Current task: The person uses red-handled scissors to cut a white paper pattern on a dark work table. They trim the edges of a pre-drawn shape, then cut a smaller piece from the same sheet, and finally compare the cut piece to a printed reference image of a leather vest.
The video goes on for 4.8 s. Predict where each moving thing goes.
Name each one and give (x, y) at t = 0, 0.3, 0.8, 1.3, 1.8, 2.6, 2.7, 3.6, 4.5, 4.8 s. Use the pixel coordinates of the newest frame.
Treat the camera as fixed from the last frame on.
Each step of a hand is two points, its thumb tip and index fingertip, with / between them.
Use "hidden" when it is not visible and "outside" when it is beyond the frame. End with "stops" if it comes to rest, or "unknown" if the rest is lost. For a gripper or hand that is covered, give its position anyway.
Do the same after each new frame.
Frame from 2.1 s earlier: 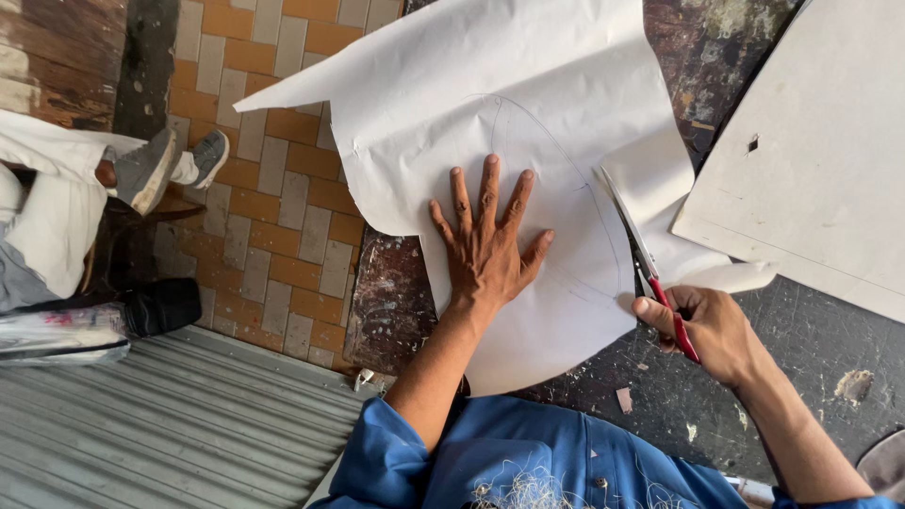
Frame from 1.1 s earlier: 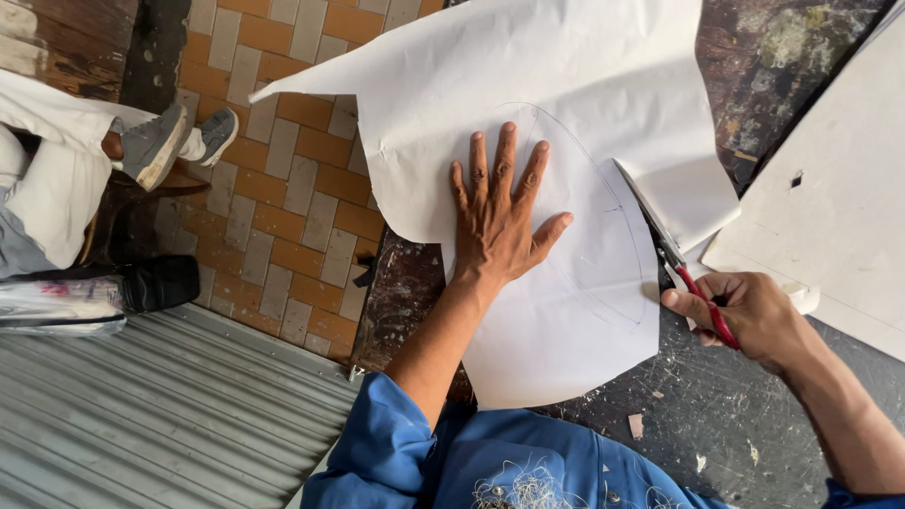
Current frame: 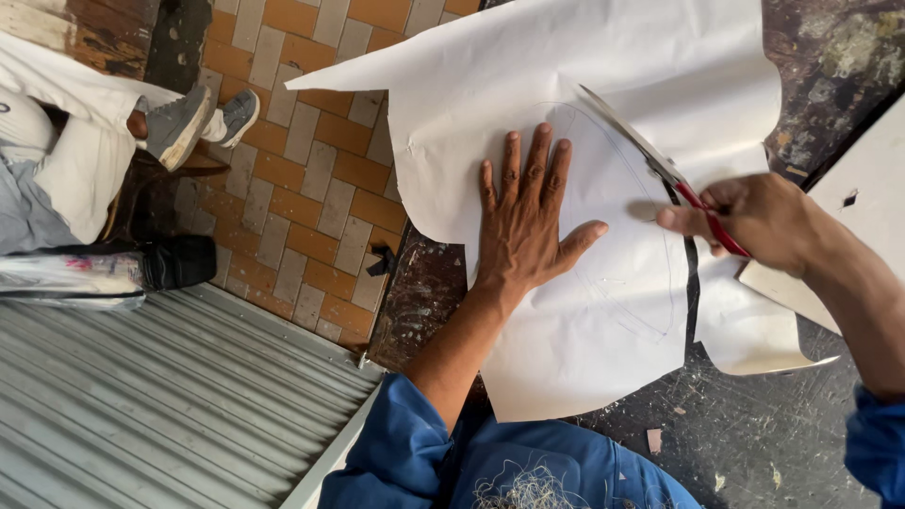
red-handled scissors: (667, 174) (650, 155) (731, 349) (628, 391) (621, 377) (612, 384) (611, 383) (591, 364) (560, 344) (547, 369)
large white paper sheet: (573, 167) (570, 166) (568, 131) (558, 165) (562, 188) (561, 202) (561, 201) (563, 199) (545, 193) (538, 187)
left hand: (602, 223)/(561, 144) (599, 224)/(557, 139) (563, 243)/(554, 170) (493, 253)/(470, 197) (499, 245)/(479, 188) (501, 242)/(480, 186) (501, 243)/(480, 187) (501, 239)/(480, 182) (488, 248)/(471, 186) (485, 248)/(469, 185)
right hand: (659, 217)/(708, 240) (647, 213)/(697, 225) (712, 399)/(730, 414) (629, 447)/(650, 455) (617, 429)/(639, 442) (601, 438)/(624, 452) (602, 436)/(628, 454) (577, 416)/(603, 440) (535, 391)/(552, 417) (513, 386)/(532, 416)

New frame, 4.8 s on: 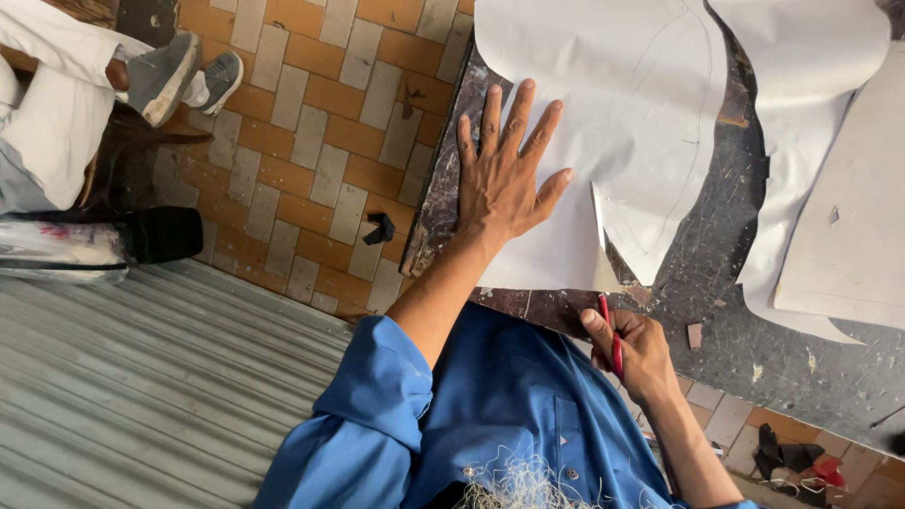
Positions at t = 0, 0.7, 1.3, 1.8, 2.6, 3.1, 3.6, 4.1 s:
red-handled scissors: (605, 305) (662, 340) (769, 284) (745, 292) stops
large white paper sheet: (633, 96) (661, 70) (639, 14) outside stops
leaf-shaped white paper piece: hidden hidden (672, 106) (645, 92) (640, 90) (638, 86) (647, 83) (650, 90)
left hand: (564, 169)/(555, 104) (574, 191)/(565, 117) (646, 107)/(636, 102) (617, 96)/(595, 78) (623, 94)/(601, 64) (621, 88)/(594, 61) (616, 79)/(623, 48) (596, 130)/(636, 102)
right hand: (586, 310)/(599, 346) (633, 378)/(644, 391) (682, 285)/(711, 253) (576, 205)/(609, 139) (564, 196)/(604, 137) (562, 195)/(602, 133) (556, 199)/(585, 137) (550, 212)/(579, 145)

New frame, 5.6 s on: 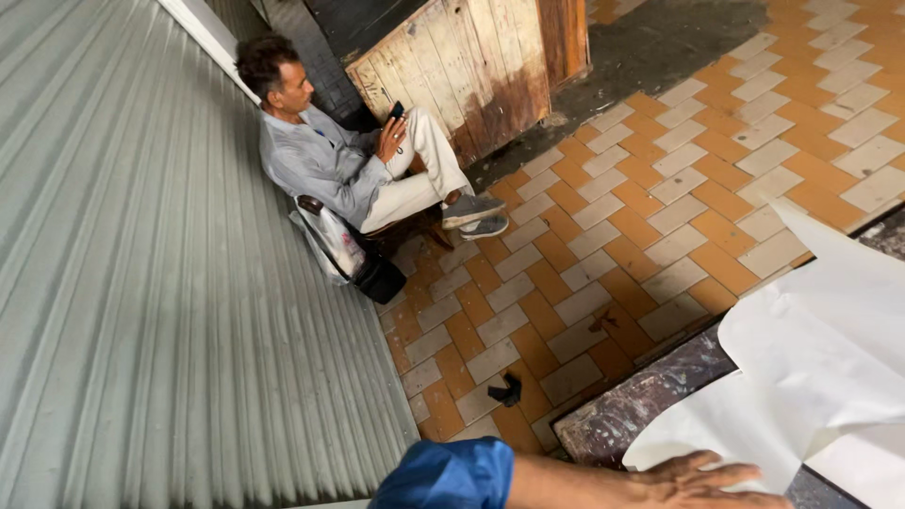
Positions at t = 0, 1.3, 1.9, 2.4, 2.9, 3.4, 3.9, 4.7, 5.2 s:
red-handled scissors: hidden (752, 490) (773, 440) (823, 437) (826, 457) outside outside outside outside
large white paper sheet: hidden (825, 364) (836, 353) (888, 366) outside (843, 356) (863, 366) stops
leaf-shaped white paper piece: (870, 464) (870, 464) (870, 464) (870, 464) (870, 464) (870, 464) outside outside outside
right hand: (726, 466)/(732, 482) outside (718, 494)/(702, 487) (737, 479)/(729, 466) (766, 456)/(750, 467) outside outside outside outside

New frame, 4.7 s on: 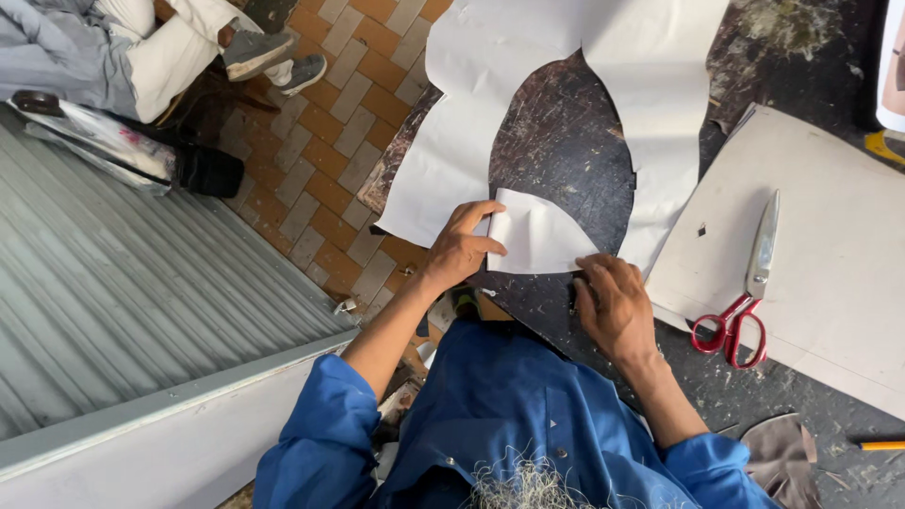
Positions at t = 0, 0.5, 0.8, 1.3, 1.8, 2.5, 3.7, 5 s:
leaf-shaped white paper piece: (537, 235) (530, 241) (532, 245) (548, 238) (541, 240) (528, 262) (541, 231) (558, 221)
left hand: (487, 244)/(502, 252) (491, 252)/(500, 226) (494, 257)/(502, 202) (502, 229)/(513, 168) (507, 219)/(514, 191) (484, 241)/(483, 216) (514, 205)/(513, 180) (536, 253)/(558, 193)
right hand: (580, 285)/(581, 264) (556, 266)/(579, 256) (537, 265)/(569, 259) (537, 268)/(574, 252) (549, 260)/(568, 246) (557, 280)/(574, 259) (579, 252)/(585, 260) (591, 243)/(593, 262)

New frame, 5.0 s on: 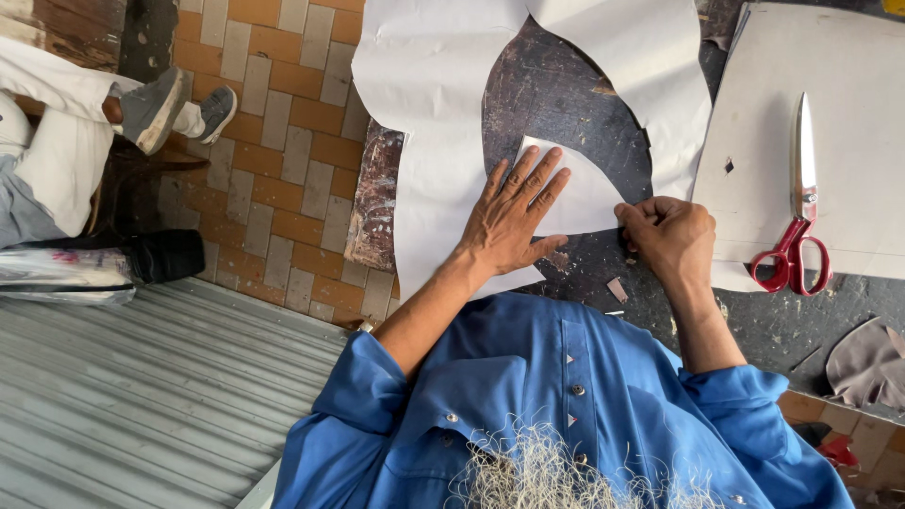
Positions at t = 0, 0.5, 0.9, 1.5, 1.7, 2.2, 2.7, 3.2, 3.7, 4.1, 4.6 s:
red-handled scissors: (805, 208) (805, 208) (805, 208) (805, 208) (805, 208) (805, 208) (805, 208) (805, 208) (819, 196) (851, 183) (685, 223)
leaf-shaped white paper piece: (568, 191) (568, 191) (563, 192) (556, 205) (561, 203) (557, 189) (565, 190) (584, 175) (538, 163) (517, 130) (523, 50)
left hand: (568, 240)/(565, 170) (548, 214)/(566, 170) (528, 207)/(552, 166) (515, 252)/(543, 170) (518, 249)/(543, 166) (528, 196)/(515, 154) (543, 195)/(530, 186) (561, 236)/(509, 205) (562, 204)/(539, 158) (541, 189)/(506, 113) (554, 144)/(492, 31)
right hand: (621, 208)/(629, 224) (621, 205)/(630, 222) (623, 209)/(635, 222) (557, 274)/(577, 210) (577, 281)/(610, 214) (587, 221)/(612, 190) (601, 223)/(609, 202) (618, 212)/(616, 216) (806, 213)/(834, 196) (811, 244)/(853, 231) (709, 268)/(677, 253)

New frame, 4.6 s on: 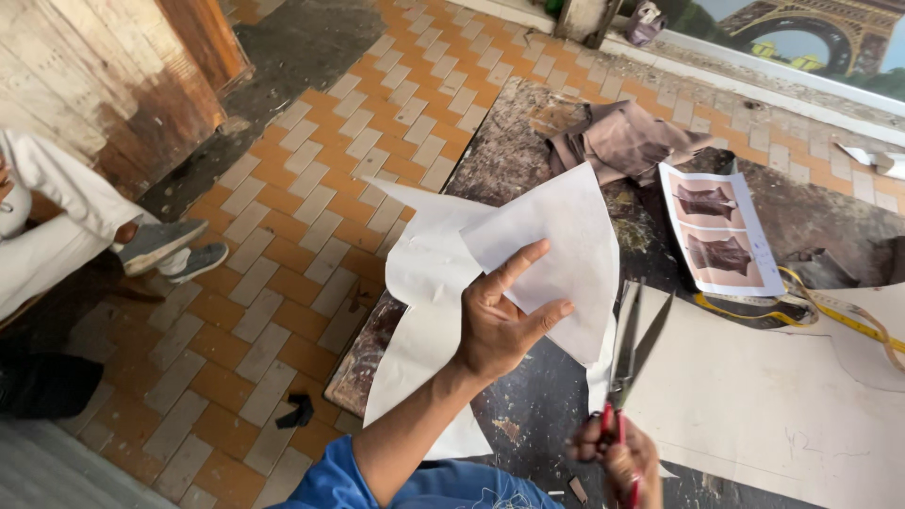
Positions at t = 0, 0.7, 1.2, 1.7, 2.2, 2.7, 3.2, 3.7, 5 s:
red-handled scissors: (617, 393) (604, 384) (602, 386) (613, 373) (632, 373) (649, 373) stops
leaf-shaped white paper piece: (559, 257) (575, 253) (580, 266) (587, 289) (552, 306) (557, 372) (545, 390) (545, 401) (511, 383)
left hand: (564, 308)/(544, 244) (583, 314)/(566, 247) (569, 319)/(566, 253) (573, 339)/(576, 276) (545, 346)/(553, 294) (551, 403)/(559, 328) (509, 363)/(529, 319) (516, 355)/(527, 333) (470, 369)/(465, 349)
right hand: (626, 441)/(599, 435) (581, 432)/(575, 426) (576, 431)/(577, 441) (579, 417)/(580, 429) (589, 410)/(595, 427) (589, 393)/(604, 356) (583, 422)/(587, 392) (568, 439)/(571, 408) (532, 422)/(525, 435)

